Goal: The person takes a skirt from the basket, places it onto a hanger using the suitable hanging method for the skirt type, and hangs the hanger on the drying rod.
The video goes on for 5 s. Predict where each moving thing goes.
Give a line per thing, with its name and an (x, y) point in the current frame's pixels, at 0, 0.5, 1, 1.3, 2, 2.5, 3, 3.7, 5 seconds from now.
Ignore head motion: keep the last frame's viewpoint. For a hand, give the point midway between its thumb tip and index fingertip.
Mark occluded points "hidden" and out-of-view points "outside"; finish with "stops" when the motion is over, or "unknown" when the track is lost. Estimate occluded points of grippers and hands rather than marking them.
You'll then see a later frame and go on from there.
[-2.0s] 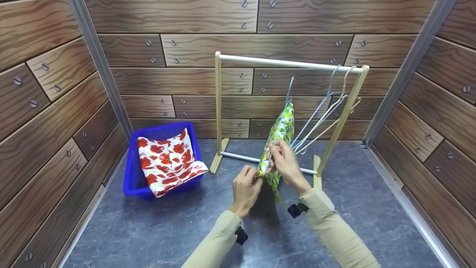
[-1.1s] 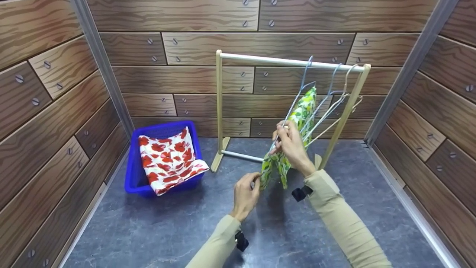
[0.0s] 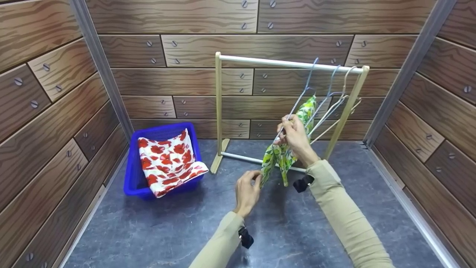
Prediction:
green lemon-print skirt on blue hanger: (296, 138) (303, 145) (308, 144) (314, 141) (316, 142) (316, 144) (316, 145) (320, 143) (320, 143)
left hand: (268, 177) (271, 178) (276, 180) (277, 182) (293, 192) (289, 194) (280, 191) (261, 182) (201, 178)
right hand: (288, 123) (294, 127) (305, 131) (310, 133) (327, 135) (333, 134) (330, 137) (307, 148) (291, 169)

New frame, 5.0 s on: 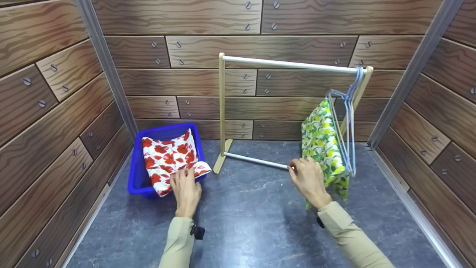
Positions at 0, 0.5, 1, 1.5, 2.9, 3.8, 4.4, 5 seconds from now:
white skirt with red flowers: (171, 159) (171, 158) (170, 159) (170, 154) (212, 154) (241, 180) (251, 186) (250, 190)
left hand: (203, 178) (190, 178) (191, 183) (180, 169) (223, 151) (271, 177) (275, 194) (235, 193)
right hand: (294, 169) (297, 176) (297, 177) (301, 180) (292, 183) (284, 177) (284, 182) (274, 198)

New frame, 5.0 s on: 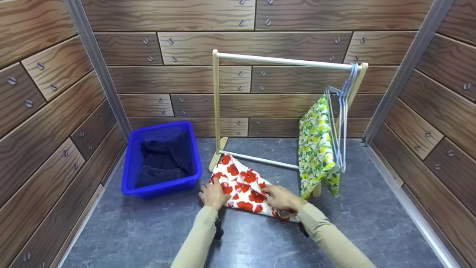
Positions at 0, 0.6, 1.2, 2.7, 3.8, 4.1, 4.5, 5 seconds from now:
white skirt with red flowers: (245, 188) (249, 173) (252, 171) (257, 171) (260, 179) (259, 180) stops
left hand: (231, 191) (234, 172) (232, 189) (233, 184) (234, 182) (230, 186) (228, 181) (226, 185)
right hand: (270, 196) (278, 165) (284, 176) (275, 192) (285, 196) (280, 195) (276, 185) (278, 175)

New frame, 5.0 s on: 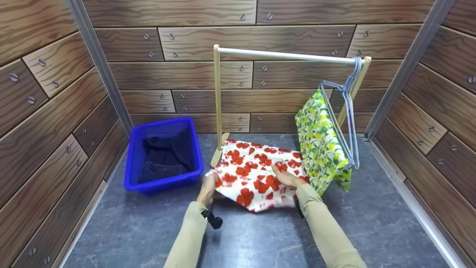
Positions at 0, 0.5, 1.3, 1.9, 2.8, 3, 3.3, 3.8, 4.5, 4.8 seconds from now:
left hand: (228, 181) (233, 176) (228, 182) (225, 186) (240, 198) (240, 199) (239, 197) (240, 199) stops
right hand: (280, 170) (275, 184) (272, 176) (281, 184) (280, 187) (277, 189) (276, 187) (279, 189) (293, 161) (303, 147)

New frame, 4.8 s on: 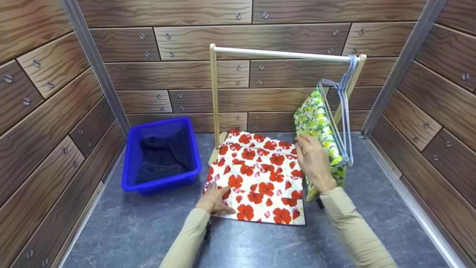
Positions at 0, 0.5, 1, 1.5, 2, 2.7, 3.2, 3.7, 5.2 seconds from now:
cream plastic hanger: hidden hidden hidden hidden hidden (346, 113) (347, 112) (348, 109) (352, 128)
right hand: (300, 145) (312, 136) (325, 131) (338, 129) (344, 127) (348, 127) (351, 127) (350, 127) (356, 150)

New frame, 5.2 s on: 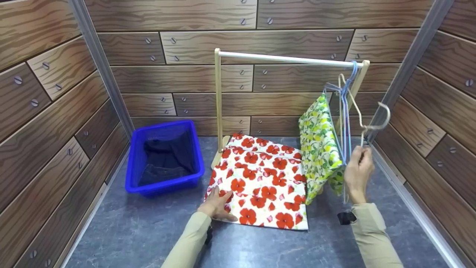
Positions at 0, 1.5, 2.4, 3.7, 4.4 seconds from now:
cream plastic hanger: (356, 132) (355, 143) (315, 140) (300, 147) (291, 148)
right hand: (359, 155) (371, 165) (335, 158) (311, 155) (300, 156)

